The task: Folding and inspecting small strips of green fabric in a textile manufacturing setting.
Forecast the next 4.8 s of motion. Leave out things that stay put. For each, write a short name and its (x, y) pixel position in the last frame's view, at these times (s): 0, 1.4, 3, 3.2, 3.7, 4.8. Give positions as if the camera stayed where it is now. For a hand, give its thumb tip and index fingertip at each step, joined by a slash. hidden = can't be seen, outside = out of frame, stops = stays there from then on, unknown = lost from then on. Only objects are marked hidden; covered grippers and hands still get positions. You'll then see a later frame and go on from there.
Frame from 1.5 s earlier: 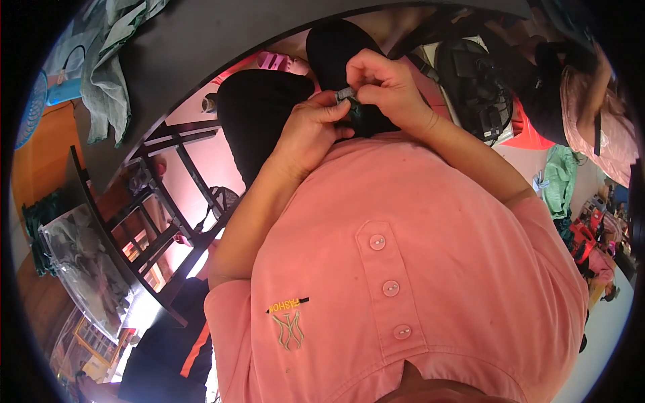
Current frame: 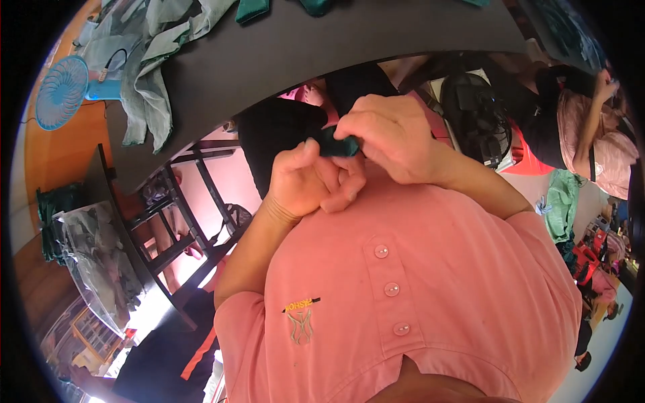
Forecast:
green velvet fabric strip: (338, 144) (250, 160) (367, 105) (362, 137) (318, 144) (343, 147)
left hand: (306, 140)/(357, 154) (330, 167)/(280, 72) (284, 119)/(297, 110) (274, 147)/(289, 138) (321, 166)/(300, 128) (337, 156)/(356, 142)
right hand: (360, 139)/(344, 128) (315, 111)/(317, 103) (437, 91)/(447, 63) (435, 106)/(453, 93) (324, 119)/(313, 115) (343, 114)/(347, 101)

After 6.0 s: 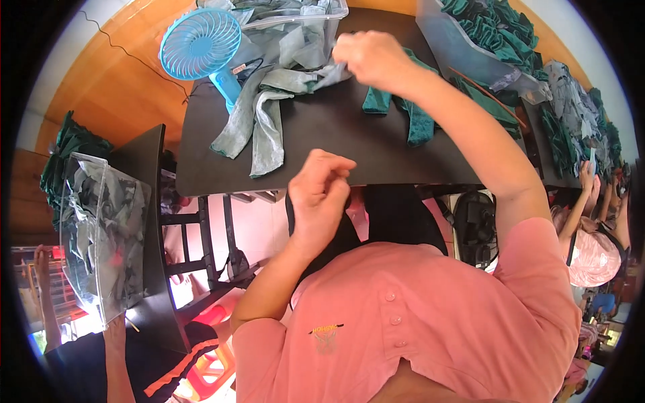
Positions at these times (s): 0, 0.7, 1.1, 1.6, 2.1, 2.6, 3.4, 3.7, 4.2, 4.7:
green fabric strip with grey reverse side: (334, 73) (388, 141) (391, 157) (393, 170) (392, 190) (387, 197) (398, 192) (417, 186) (394, 199) (400, 216)
left hand: (342, 179)/(353, 169) (372, 137)/(369, 142) (381, 166)/(386, 154) (378, 176)/(392, 160) (396, 205)/(388, 195) (389, 193)/(386, 196) (384, 199)/(389, 193) (396, 215)/(396, 212) (387, 208)/(388, 199) (387, 217)/(392, 212)
right hand: (353, 61)/(344, 60) (395, 135)/(402, 125) (389, 178)/(394, 162) (398, 175)/(399, 178) (399, 190)/(399, 197) (395, 200)/(391, 209) (408, 212)/(407, 215) (419, 216)/(417, 218) (405, 203)/(412, 203) (409, 222)/(413, 220)

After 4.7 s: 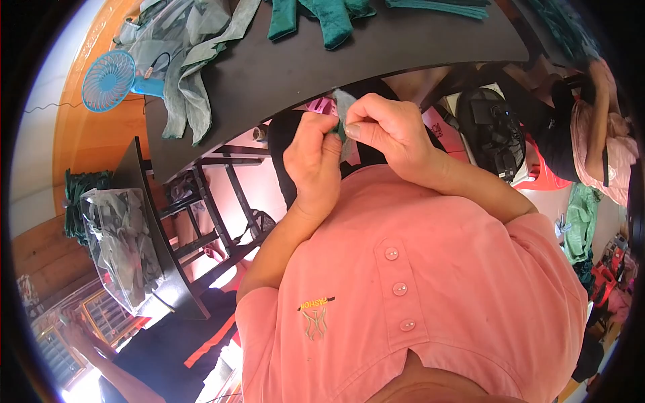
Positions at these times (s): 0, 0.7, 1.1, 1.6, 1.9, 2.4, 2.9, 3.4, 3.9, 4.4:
green fabric strip with grey reverse side: (343, 125) (350, 125) (352, 136) (348, 143) (349, 140) (357, 145) (359, 150) (358, 148) (347, 143) (356, 133)
left hand: (333, 131)/(334, 123) (339, 131)/(349, 113) (355, 132)/(361, 126) (346, 138)/(353, 132) (340, 143)/(353, 130) (354, 137)/(365, 130) (360, 141)/(369, 135) (357, 142)/(365, 134) (344, 141)/(353, 130) (351, 131)/(353, 125)
right hand: (351, 129)/(357, 125) (352, 165)/(358, 156) (360, 147)/(365, 142) (360, 149)/(363, 144) (370, 131)/(369, 127) (373, 134)/(374, 129) (372, 138)/(376, 129) (374, 148)/(378, 143) (363, 128)/(361, 127) (363, 119)/(356, 112)

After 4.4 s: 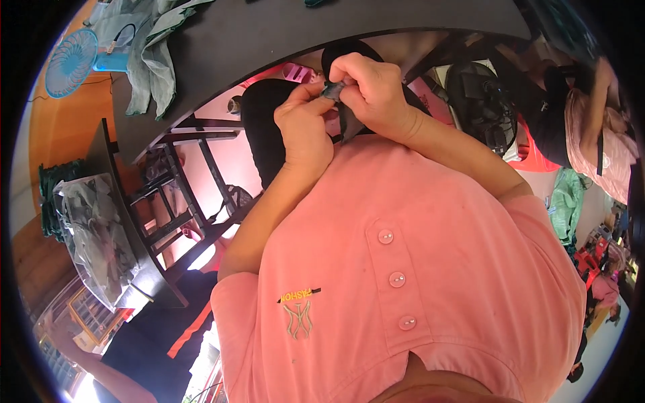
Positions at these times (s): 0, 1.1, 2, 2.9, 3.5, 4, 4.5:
green fabric strip with grey reverse side: (337, 99) (348, 115) (334, 108) (338, 107) (338, 105) (314, 103) (335, 109)
left hand: (331, 97)/(334, 91) (351, 121)/(367, 150) (330, 114)/(355, 135) (316, 111)/(363, 125) (322, 106)/(359, 135) (312, 101)/(336, 127) (320, 105)/(357, 120)
right hand: (345, 83)/(337, 75) (279, 104)/(287, 110) (354, 101)/(349, 108) (378, 102)/(379, 93) (381, 97)/(382, 91) (422, 115)/(439, 105) (370, 115)/(373, 104)

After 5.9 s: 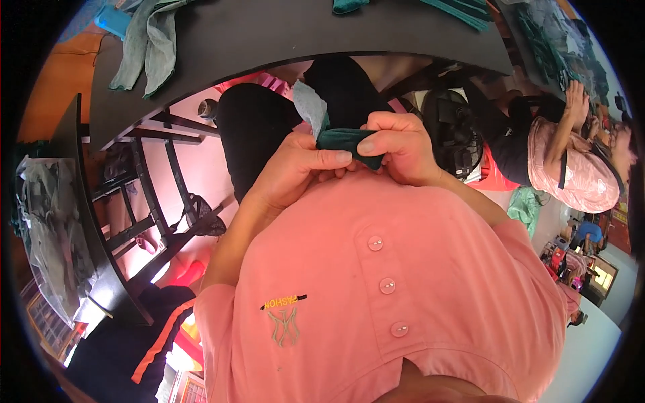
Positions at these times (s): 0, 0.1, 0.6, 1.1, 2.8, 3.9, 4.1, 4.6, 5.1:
green fabric strip with grey reverse side: (338, 139) (339, 141) (388, 129) (391, 145) (395, 104) (355, 86) (358, 87) (365, 101) (354, 104)
left hand: (347, 155)/(352, 159) (345, 156)/(352, 158) (374, 116)/(368, 99) (378, 132)/(374, 128) (369, 117)/(387, 98) (344, 92)/(349, 81) (346, 96)/(352, 79) (361, 99)/(370, 78) (351, 110)/(355, 96)
right hand: (367, 143)/(381, 149) (365, 152)/(381, 156) (398, 149)/(420, 139) (402, 174)/(422, 163) (426, 96)/(429, 93) (370, 90)/(375, 81) (368, 99)/(378, 97) (377, 124)/(387, 121) (369, 118)/(373, 109)

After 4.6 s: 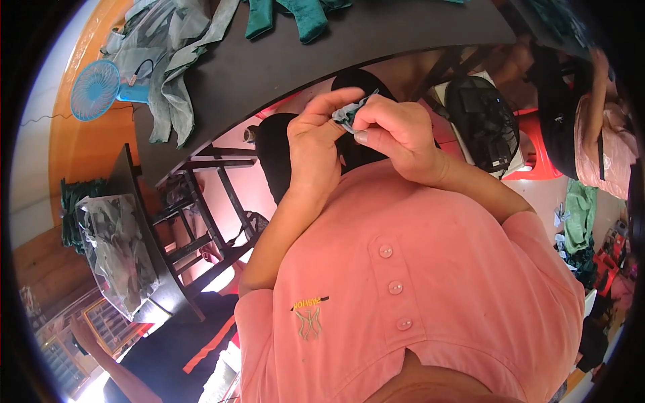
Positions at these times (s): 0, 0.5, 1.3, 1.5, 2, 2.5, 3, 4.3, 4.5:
green fabric strip with grey reverse side: (347, 117) (339, 122) (353, 132) (353, 131) (355, 136) (334, 127) (352, 138) (360, 147) (361, 152)
left hand: (347, 114)/(348, 93) (341, 127)/(337, 114) (353, 134)/(358, 122) (351, 134)/(355, 120) (355, 135)/(359, 120) (334, 127)/(336, 114) (340, 138)/(344, 123) (358, 148)/(368, 141) (365, 151)/(378, 147)
right hand: (362, 136)/(369, 131) (355, 132)/(358, 122) (367, 142)/(373, 135) (371, 123)/(369, 122) (367, 121)/(371, 117) (348, 135)/(344, 124) (366, 125)/(354, 117) (366, 140)/(369, 143) (365, 144)/(372, 145)

